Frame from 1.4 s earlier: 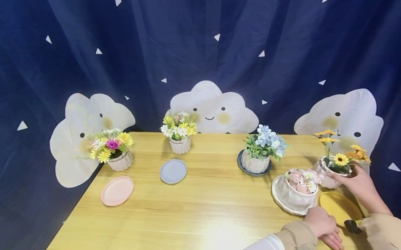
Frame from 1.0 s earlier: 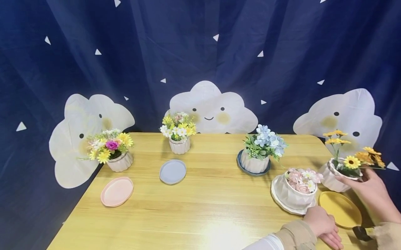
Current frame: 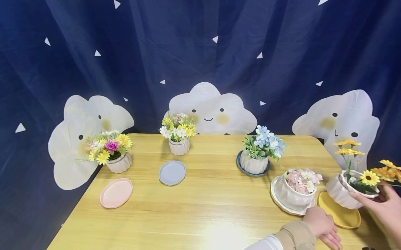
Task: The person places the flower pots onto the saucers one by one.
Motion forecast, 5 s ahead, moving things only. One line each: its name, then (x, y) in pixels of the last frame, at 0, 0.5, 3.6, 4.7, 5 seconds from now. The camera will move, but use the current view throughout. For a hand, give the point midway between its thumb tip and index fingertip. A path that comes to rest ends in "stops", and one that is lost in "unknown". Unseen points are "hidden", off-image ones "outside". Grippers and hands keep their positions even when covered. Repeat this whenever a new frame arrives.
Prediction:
white pot with orange sunflowers: (351, 189) (350, 197) hidden (343, 202) (343, 202)
left hand: (338, 227) (337, 228) (289, 191) (206, 135) (181, 130)
right hand: (361, 188) (360, 196) unknown

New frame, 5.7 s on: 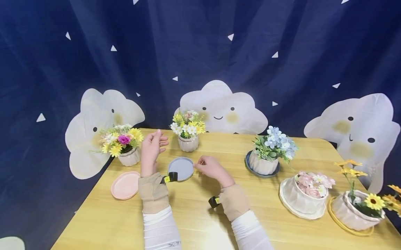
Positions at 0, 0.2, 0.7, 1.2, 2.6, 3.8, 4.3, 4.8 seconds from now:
light blue saucer: (181, 169) (181, 169) (181, 168) (191, 171) (208, 167) stops
left hand: (159, 131) (157, 134) (157, 138) (159, 139) (184, 137) (186, 134) stops
right hand: (195, 167) (192, 171) (192, 173) (204, 172) (220, 168) stops

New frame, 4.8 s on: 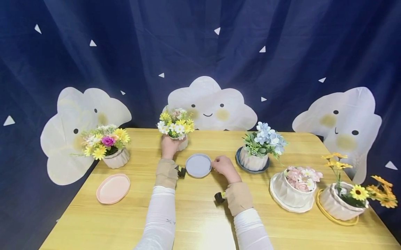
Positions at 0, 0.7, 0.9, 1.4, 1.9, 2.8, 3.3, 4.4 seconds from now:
white pot with yellow and white daisies: (177, 131) (175, 129) (174, 127) (173, 129) (182, 136) (196, 147) (199, 149) (197, 152)
left hand: (175, 132) (176, 130) (175, 129) (175, 131) (185, 137) (198, 149) (200, 151) (198, 155)

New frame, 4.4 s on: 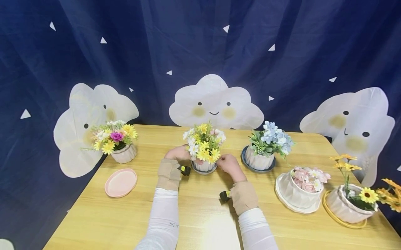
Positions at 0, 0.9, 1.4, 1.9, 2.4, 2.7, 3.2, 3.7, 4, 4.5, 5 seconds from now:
pink saucer: (121, 183) (121, 183) (121, 183) (121, 183) (121, 183) (121, 183) (121, 183) (121, 183) (121, 183) (130, 182) (141, 175)
left hand: (203, 153) (181, 141) (173, 133) (161, 126) (143, 121) (129, 126) (112, 144) unknown
right hand: (218, 164) (228, 157) (230, 150) (230, 143) (219, 142) (207, 144) (186, 156) (176, 169) (177, 170) (177, 175) (177, 179)

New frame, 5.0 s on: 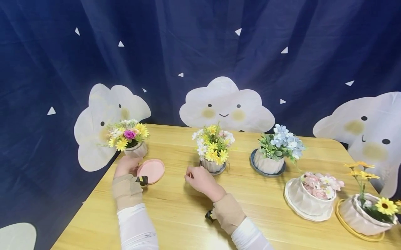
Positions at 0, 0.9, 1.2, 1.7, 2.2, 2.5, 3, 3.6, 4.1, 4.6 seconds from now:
pink saucer: (150, 172) (166, 167) stops
left hand: (138, 161) (151, 155) (139, 156) (130, 153) (126, 150) (128, 145) (130, 144) (130, 145) (130, 143) (130, 138)
right hand: (185, 178) (179, 180) (178, 177) (178, 172) stops

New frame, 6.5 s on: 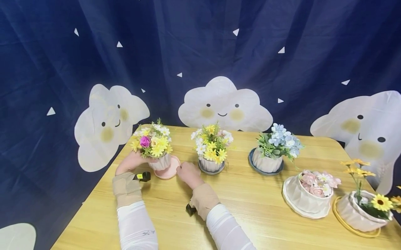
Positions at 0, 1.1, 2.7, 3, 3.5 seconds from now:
white pot with magenta rose and yellow flowers: (155, 148) (165, 151) stops
left hand: (154, 150) (163, 153) (149, 155) (142, 152) (135, 137)

